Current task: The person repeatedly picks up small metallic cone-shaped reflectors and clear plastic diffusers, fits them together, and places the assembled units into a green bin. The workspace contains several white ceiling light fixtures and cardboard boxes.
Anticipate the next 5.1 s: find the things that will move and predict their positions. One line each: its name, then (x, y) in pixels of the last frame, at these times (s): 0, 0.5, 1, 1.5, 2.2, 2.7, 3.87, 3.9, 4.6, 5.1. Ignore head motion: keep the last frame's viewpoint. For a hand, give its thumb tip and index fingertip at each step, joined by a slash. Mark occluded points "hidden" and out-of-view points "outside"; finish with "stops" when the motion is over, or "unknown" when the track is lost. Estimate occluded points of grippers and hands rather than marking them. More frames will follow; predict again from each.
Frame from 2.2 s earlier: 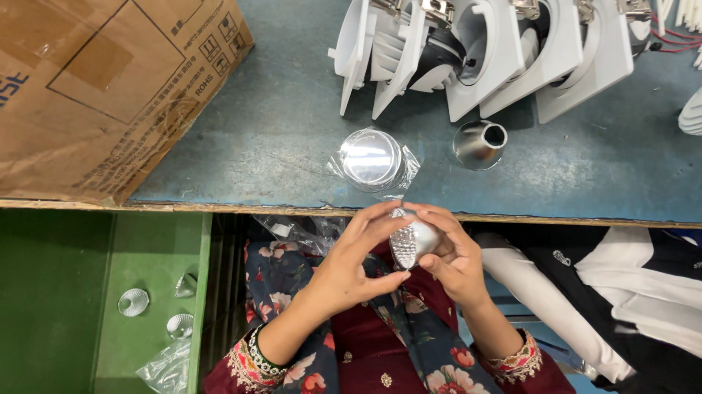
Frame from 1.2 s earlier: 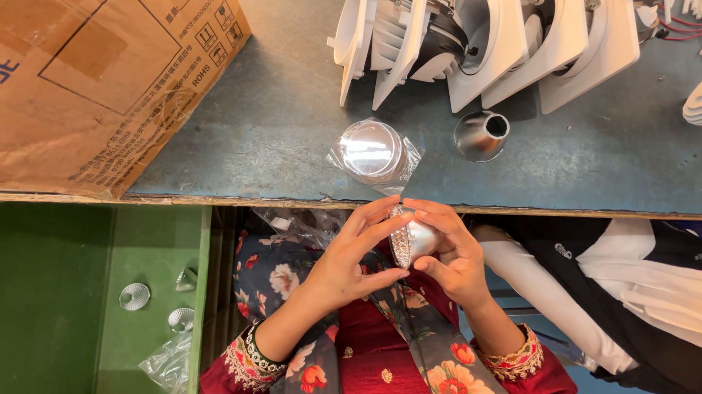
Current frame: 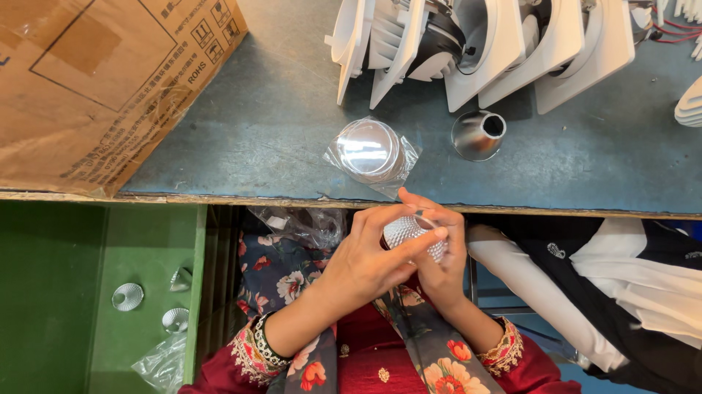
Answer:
silver cone reflector with clear lens: (416, 238) (421, 242) (417, 245) (394, 235) (185, 248) (201, 294) hidden hidden hidden (190, 289)
silver cone reflector: (478, 135) (478, 135) (478, 135) (478, 135) (478, 135) (478, 135) (489, 136) (490, 136) (507, 149) (512, 153)
left hand: (409, 268)/(430, 233) (410, 264)/(404, 217) (409, 266)/(406, 223) (408, 255)/(402, 220) (177, 244)/(175, 232) (219, 281)/(208, 279) (371, 190)/(396, 130) (370, 188)/(396, 131) (365, 188)/(395, 140) (380, 168)/(385, 115)
right hand: (409, 241)/(426, 211) (425, 265)/(432, 220) (416, 262)/(425, 243) (426, 246)/(425, 229) (441, 225)/(435, 213) (465, 178)/(463, 176) (470, 154)/(495, 138) (471, 154)/(496, 139) (511, 163)/(513, 148) (527, 167)/(519, 154)

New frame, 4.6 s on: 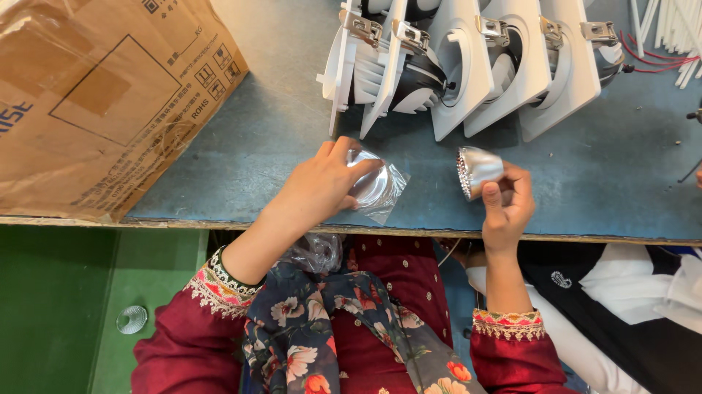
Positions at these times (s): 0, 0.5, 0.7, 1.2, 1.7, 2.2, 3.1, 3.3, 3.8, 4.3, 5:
silver cone reflector: (478, 172) (485, 175) (482, 188) (455, 201) (422, 222) (417, 231) (409, 236) (403, 236) (394, 239) (397, 230) (387, 236)
clear plastic diffuser disc: (367, 181) (367, 177) (382, 197) (401, 225) (392, 236) (397, 233) (399, 238) (395, 239) (399, 243) (406, 231) (394, 236)
left hand: (353, 208)/(380, 164) (355, 191)/(363, 143) (358, 191)/(375, 176) (395, 248)/(401, 201) (399, 271)/(397, 213) (403, 273)/(402, 222) (403, 270)/(403, 225) (401, 271)/(399, 223) (392, 256)/(415, 238) (401, 277)/(381, 204) (389, 255)/(408, 218)
right hand: (489, 185)/(494, 170) (506, 188)/(501, 175) (522, 198)/(492, 184) (490, 200)/(450, 191) (443, 241)/(444, 222) (435, 246)/(439, 203) (431, 249)/(430, 209) (430, 248)/(424, 210) (393, 253)/(413, 206) (403, 236)/(414, 197) (389, 241)/(412, 203)

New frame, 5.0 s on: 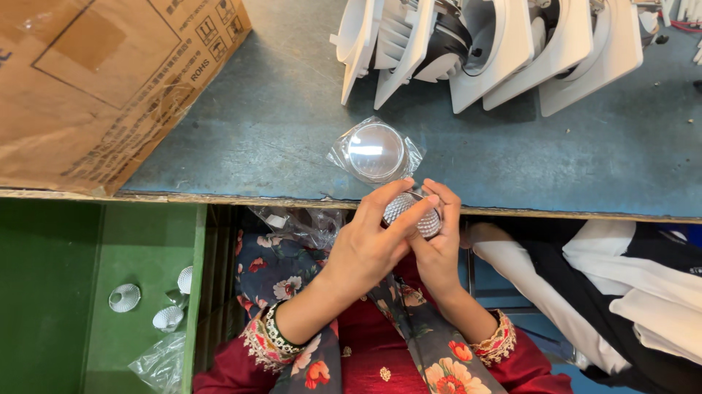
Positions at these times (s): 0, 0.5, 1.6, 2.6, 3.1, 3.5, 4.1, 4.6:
silver cone reflector: (412, 216) (407, 212) (416, 238) (410, 241) (393, 227) (394, 230) (384, 237) (378, 240)
clear plastic diffuser disc: (411, 217) (403, 214) (402, 240) (395, 243) (390, 240) (391, 243) (383, 252) (379, 254)
left hand: (406, 236)/(433, 198) (402, 252)/(413, 196) (405, 283)/(410, 221) (400, 280)/(406, 224) (408, 251)/(393, 231) (413, 254)/(394, 233) (394, 259)/(379, 220) (390, 255)/(387, 227)
right hand: (404, 222)/(429, 184) (410, 228)/(425, 186) (413, 270)/(435, 231) (408, 276)/(423, 231) (392, 243)/(407, 225) (398, 245)/(408, 226) (398, 258)/(397, 237) (403, 250)/(401, 234)

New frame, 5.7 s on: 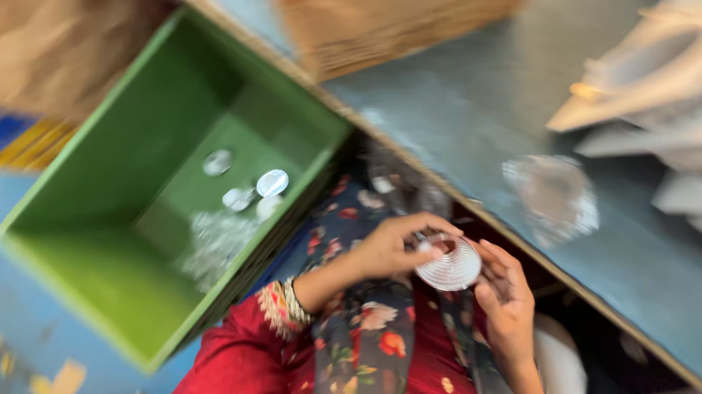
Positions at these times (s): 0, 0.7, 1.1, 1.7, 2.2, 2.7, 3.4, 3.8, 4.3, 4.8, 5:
silver cone reflector: (448, 262) (247, 247) (260, 228) (260, 228) hidden hidden hidden hidden hidden hidden hidden
clear plastic diffuser disc: (448, 264) (305, 237) (260, 228) (260, 228) hidden hidden hidden hidden hidden hidden hidden
stack of nested silver reflectors: hidden hidden hidden hidden hidden hidden outside (512, 221) (505, 218) (513, 230) (516, 241)
white tissue paper piece: hidden hidden hidden hidden hidden hidden hidden (499, 264) (514, 276) (545, 293) hidden
left hand: (429, 252)/(441, 228) (257, 248)/(253, 244) (209, 142)/(227, 162) outside outside (524, 21)/outside (347, 46)/outside (518, 222)/(504, 169) (493, 204)/(497, 184) (510, 238)/(487, 191) (515, 260)/(483, 201)
right hand: (483, 284)/(488, 244) (399, 277)/(395, 252) (409, 276)/(406, 255) (594, 263)/(590, 253) (596, 251)/(605, 244) (605, 249)/(612, 246) (555, 229)/(607, 208) (584, 226)/(617, 209) (496, 279)/(522, 284) (486, 286)/(574, 255) (484, 282)/(569, 251)

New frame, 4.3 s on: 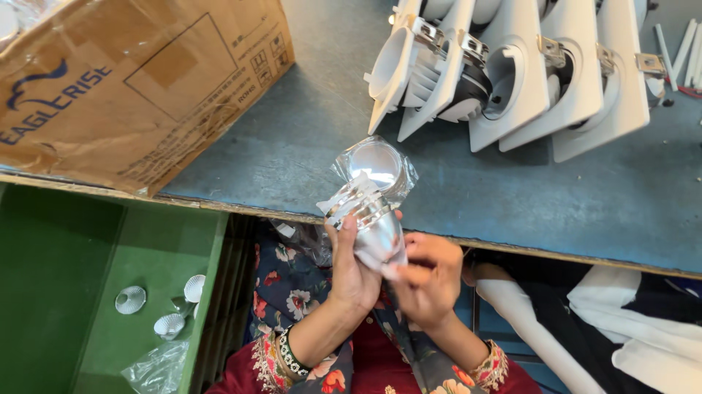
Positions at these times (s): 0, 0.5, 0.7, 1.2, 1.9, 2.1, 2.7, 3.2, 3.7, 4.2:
stack of nested silver reflectors: (365, 222) (377, 229) (383, 236) (399, 245) (390, 308) (389, 322) (369, 317) (373, 315) (373, 310) (385, 302)
silver cone reflector: hidden hidden hidden hidden hidden hidden (425, 310) (426, 285) (482, 218) (443, 200)
white tissue paper piece: (393, 266) (423, 266) hidden hidden hidden hidden hidden hidden (518, 236) (485, 281)
white tissue paper piece: hidden hidden hidden hidden hidden hidden (412, 323) (417, 296) (412, 280) (409, 255)
left hand: (346, 218)/(355, 195) (370, 239)/(349, 205) (381, 255)/(351, 214) (405, 272)/(376, 219) (400, 335)/(386, 282) (396, 350)/(385, 299) (376, 355)/(389, 293) (374, 354)/(398, 286) (374, 348)/(390, 272) (391, 339)/(390, 261)
right hand: (382, 275)/(399, 269) (382, 283)/(427, 225) (378, 281)/(420, 224) (394, 290)/(437, 236) (396, 352)/(398, 280) (398, 362)/(397, 293) (429, 354)/(413, 291) (442, 318)/(415, 268) (465, 250)/(495, 201) (438, 289)/(455, 252)

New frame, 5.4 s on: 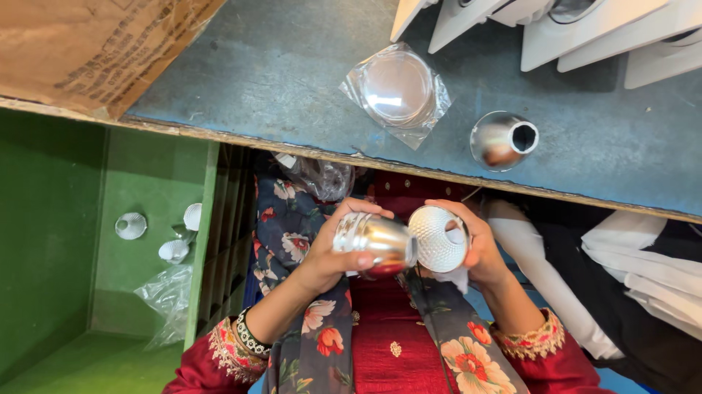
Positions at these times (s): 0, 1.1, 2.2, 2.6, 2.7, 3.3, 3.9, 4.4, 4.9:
stack of nested silver reflectors: (374, 244) (392, 228) (385, 246) (382, 239) (381, 239) (377, 262) (371, 240) (381, 214) (377, 225)
silver cone reflector: (439, 238) (509, 140) stops
silver cone reflector: hidden hidden (436, 250) (427, 241) (426, 243) (430, 272) (511, 148) (512, 141) (512, 141)
white tissue paper piece: (452, 278) (461, 233) (458, 246) (450, 245) (449, 247) (448, 271) (522, 147) (475, 223) (500, 210)
white tissue paper piece: hidden hidden (391, 250) (383, 234) (382, 234) (385, 267) (382, 237) (396, 211) (452, 224)
left hand: (369, 263)/(379, 213) (391, 252)/(383, 200) (395, 258)/(397, 219) (398, 262)/(395, 214) (399, 263)/(397, 214) (377, 280)/(392, 234) (355, 236)/(368, 205) (363, 213)/(375, 179) (362, 228)/(375, 187)
right hand: (469, 262)/(430, 204) (422, 258)/(442, 181) (418, 286)/(419, 221) (410, 275)/(420, 214) (405, 276)/(418, 214) (409, 304)/(416, 239) (484, 177)/(509, 110) (438, 229)/(456, 181) (469, 205)/(484, 190)

